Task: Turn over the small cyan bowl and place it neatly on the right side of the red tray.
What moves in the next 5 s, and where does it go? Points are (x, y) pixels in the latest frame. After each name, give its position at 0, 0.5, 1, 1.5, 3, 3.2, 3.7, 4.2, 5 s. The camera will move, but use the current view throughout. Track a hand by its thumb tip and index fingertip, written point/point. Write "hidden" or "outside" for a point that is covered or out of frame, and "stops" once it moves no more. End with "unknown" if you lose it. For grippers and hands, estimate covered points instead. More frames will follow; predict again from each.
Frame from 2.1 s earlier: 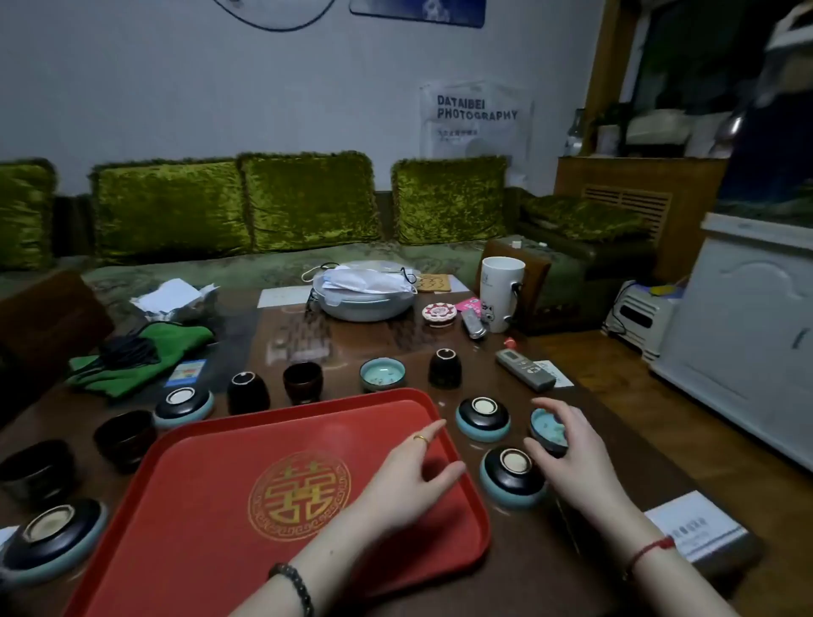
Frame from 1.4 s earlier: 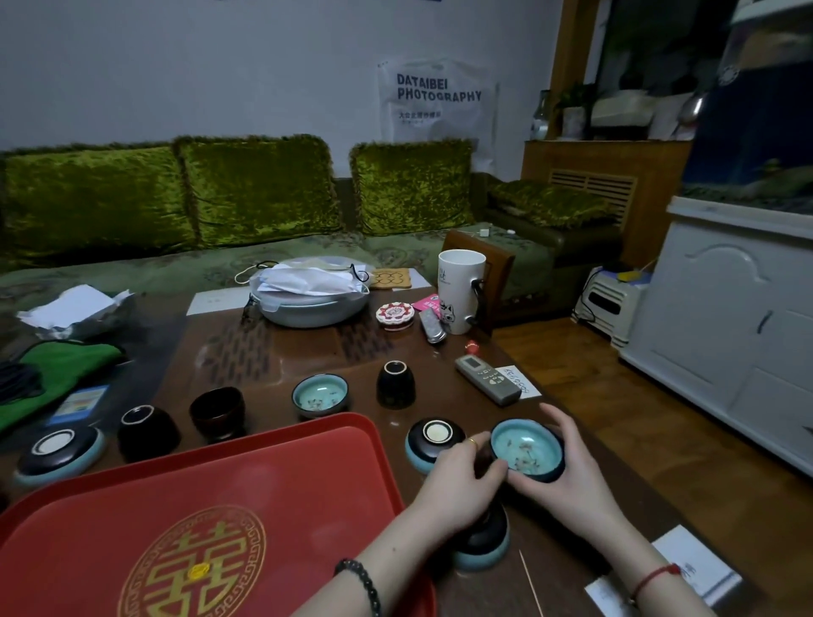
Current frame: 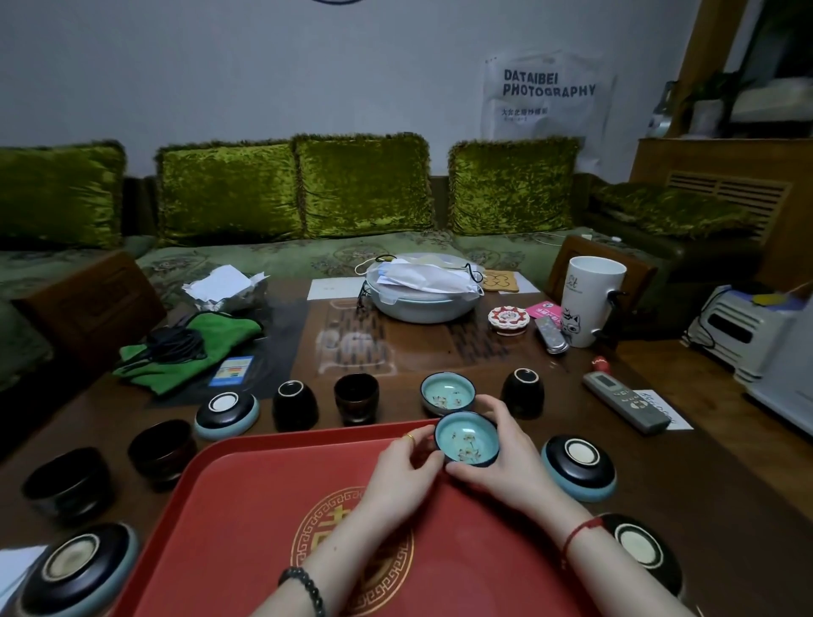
small cyan bowl: (447, 393) (447, 393) (447, 393) (445, 375) (388, 447) stops
small cyan bowl: (640, 552) (640, 552) (640, 552) (640, 552) (640, 552) (640, 552) (640, 552) (640, 552) (644, 568)
left hand: (441, 448)/(440, 419) (426, 427)/(416, 395) (431, 384)/(413, 371) (432, 374)/(431, 366) (366, 458)/(376, 439) (368, 462)/(378, 444) (396, 446)/(382, 402) (575, 523)/(543, 445) (636, 615)/(601, 499)
right hand: (445, 469)/(470, 394) (457, 447)/(480, 383) (443, 397)/(462, 358) (452, 375)/(463, 347) (395, 468)/(395, 417) (395, 467)/(396, 415) (463, 456)/(467, 397) (613, 526)/(623, 458) outside/(642, 513)

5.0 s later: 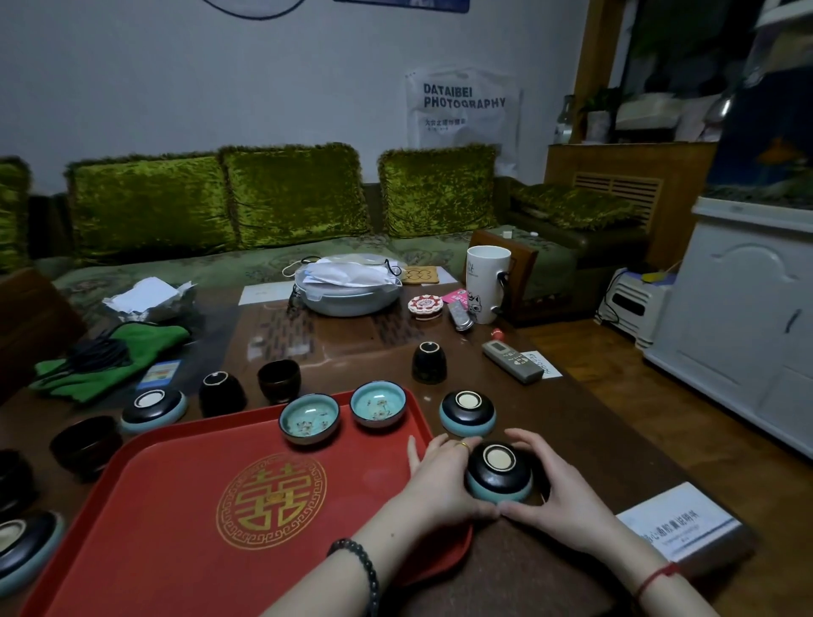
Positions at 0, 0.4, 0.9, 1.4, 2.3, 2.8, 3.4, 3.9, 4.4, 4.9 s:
small cyan bowl: (499, 471) (493, 444) (412, 416) (386, 442) (392, 452) stops
small cyan bowl: (467, 411) (467, 411) (467, 411) (467, 411) (467, 411) (467, 411) (470, 408) (424, 378) (344, 416) (303, 466)
left hand: (498, 508)/(479, 431) (495, 476)/(472, 405) (394, 412)/(423, 412) (395, 471)/(379, 430) (403, 464)/(364, 410) (458, 428)/(439, 370) (478, 421)/(452, 378) (438, 377)/(437, 364) (322, 408)/(335, 400) (301, 486)/(290, 433)
right hand: (495, 511)/(499, 432) (487, 485)/(498, 398) (403, 432)/(409, 384) (416, 451)/(402, 423) (419, 440)/(411, 413) (462, 434)/(482, 379) (467, 436)/(481, 376) (419, 414)/(429, 334) (323, 455)/(340, 360) (285, 503)/(301, 404)

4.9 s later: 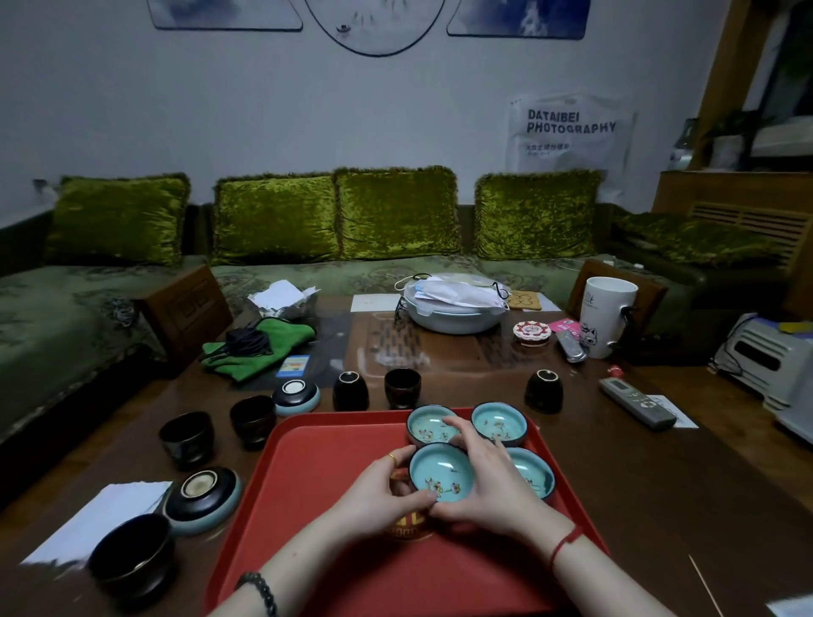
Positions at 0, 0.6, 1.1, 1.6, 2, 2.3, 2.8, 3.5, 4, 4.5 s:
small cyan bowl: (203, 497) (203, 497) (203, 497) (203, 497) (209, 493) (204, 486) (250, 427) (506, 497) (556, 548) (555, 552)
left hand: (437, 492)/(422, 440) (430, 492)/(413, 439) (298, 450)/(287, 404) (192, 475)/(184, 440) (187, 512)/(198, 466) (183, 509)/(199, 453) (260, 448)/(269, 395) (472, 483)/(485, 461) (529, 541)/(522, 497) (532, 551)/(516, 502)
right hand: (428, 505)/(439, 414) (421, 508)/(434, 422) (321, 494)/(333, 406) (205, 517)/(214, 440) (193, 531)/(204, 451) (188, 522)/(203, 442) (235, 471)/(251, 379) (484, 548)/(508, 438) (535, 599)/(561, 486) (536, 588)/(553, 480)

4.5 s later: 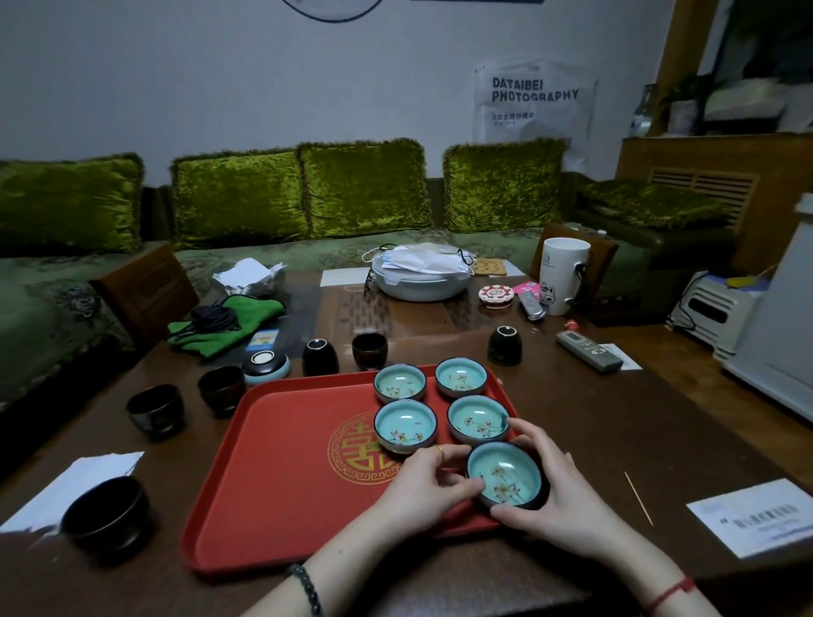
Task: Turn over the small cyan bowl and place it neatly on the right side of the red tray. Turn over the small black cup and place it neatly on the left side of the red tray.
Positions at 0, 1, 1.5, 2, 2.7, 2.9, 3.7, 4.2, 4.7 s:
small cyan bowl: (266, 366) (266, 366) (265, 360) (262, 333) (316, 355) (363, 387) (423, 480) (421, 480) (428, 479)
left hand: (485, 478)/(473, 441) (251, 354)/(239, 324) (261, 373)/(257, 360) (267, 346)/(261, 322) (308, 353)/(316, 326) (347, 392)/(351, 357) (417, 520)/(411, 439) (416, 518)/(406, 439) (373, 418)/(360, 379)
right hand: (487, 507)/(502, 415) (278, 364)/(281, 311) (263, 382)/(262, 342) (263, 355)/(260, 307) (303, 390)/(307, 305) (349, 424)/(352, 334) (410, 537)/(401, 427) (409, 534)/(401, 435) (400, 432)/(399, 368)

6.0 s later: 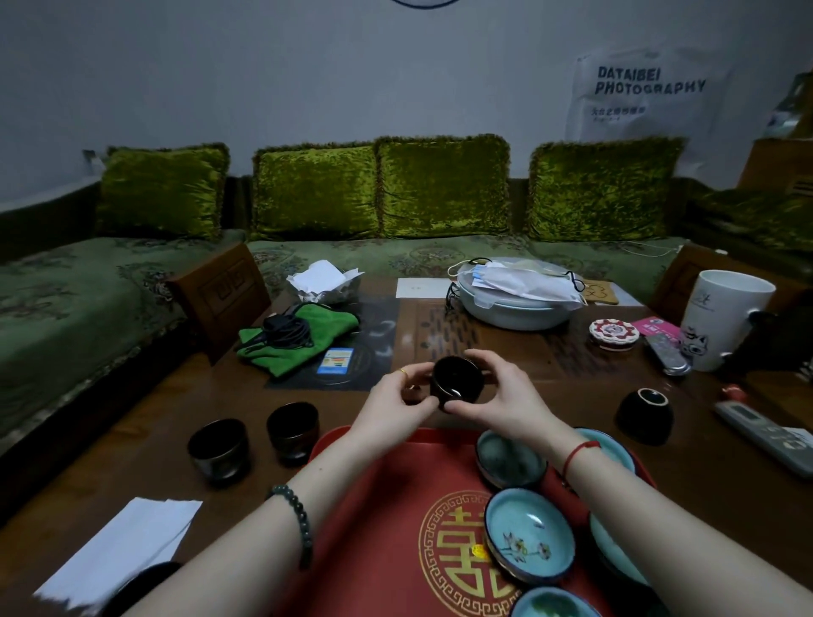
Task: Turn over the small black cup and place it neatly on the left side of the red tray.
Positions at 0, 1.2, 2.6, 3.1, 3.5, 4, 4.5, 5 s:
small black cup: (456, 382) (434, 448) stops
small black cup: (142, 585) (142, 585) (170, 598) (237, 520) (333, 445) (370, 438) stops
left hand: (433, 399)/(439, 364) (400, 457)/(397, 413) outside/(146, 578) (224, 564)/(218, 489) (329, 473)/(320, 417) (366, 461)/(356, 412) (344, 453)/(332, 401) (235, 442)/(217, 388)
right hand: (442, 407)/(460, 352) (414, 465)/(429, 390) outside/(167, 547) (224, 574)/(238, 480) (328, 480)/(334, 413) (367, 464)/(371, 409) (356, 465)/(357, 390) (260, 472)/(261, 390)

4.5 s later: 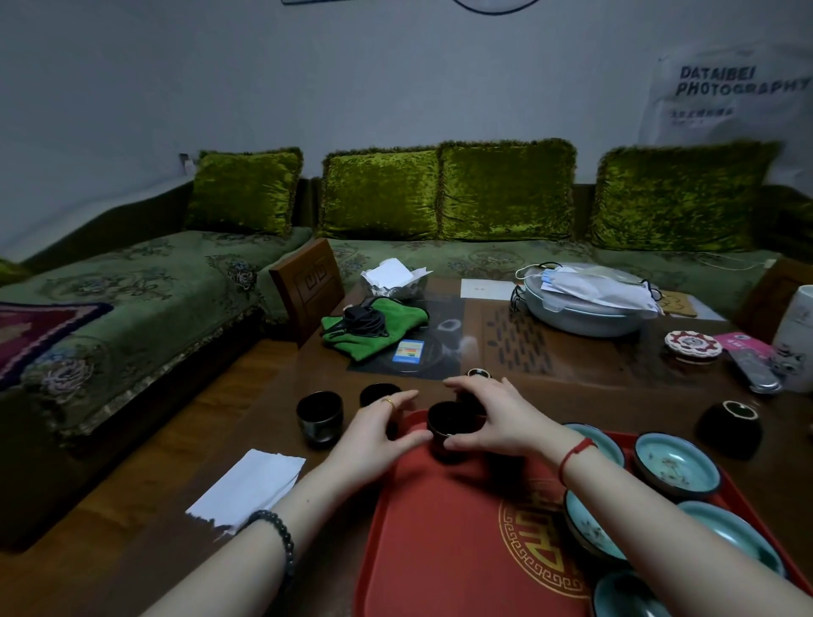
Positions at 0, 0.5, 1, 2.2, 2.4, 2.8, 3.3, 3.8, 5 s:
small black cup: (320, 417) (320, 417) (320, 416) (493, 451) (512, 474) (526, 495) stops
small black cup: (379, 397) (379, 397) (379, 397) (379, 397) (379, 397) (379, 397) (379, 397) (379, 397) (400, 389)
left hand: (431, 431)/(419, 384) (338, 410)/(322, 363) (328, 435)/(309, 396) (502, 489)/(481, 426) (523, 509)/(500, 443) (539, 529)/(511, 462) (515, 521)/(493, 440) (401, 421)/(380, 370) (397, 412)/(385, 365)
right hand: (441, 442)/(441, 376) (360, 437)/(359, 368) (319, 437)/(329, 380) (492, 481)/(502, 407) (511, 501)/(521, 423) (527, 523)/(532, 442) (528, 505)/(529, 418) (439, 429)/(438, 361) (395, 411)/(399, 346)

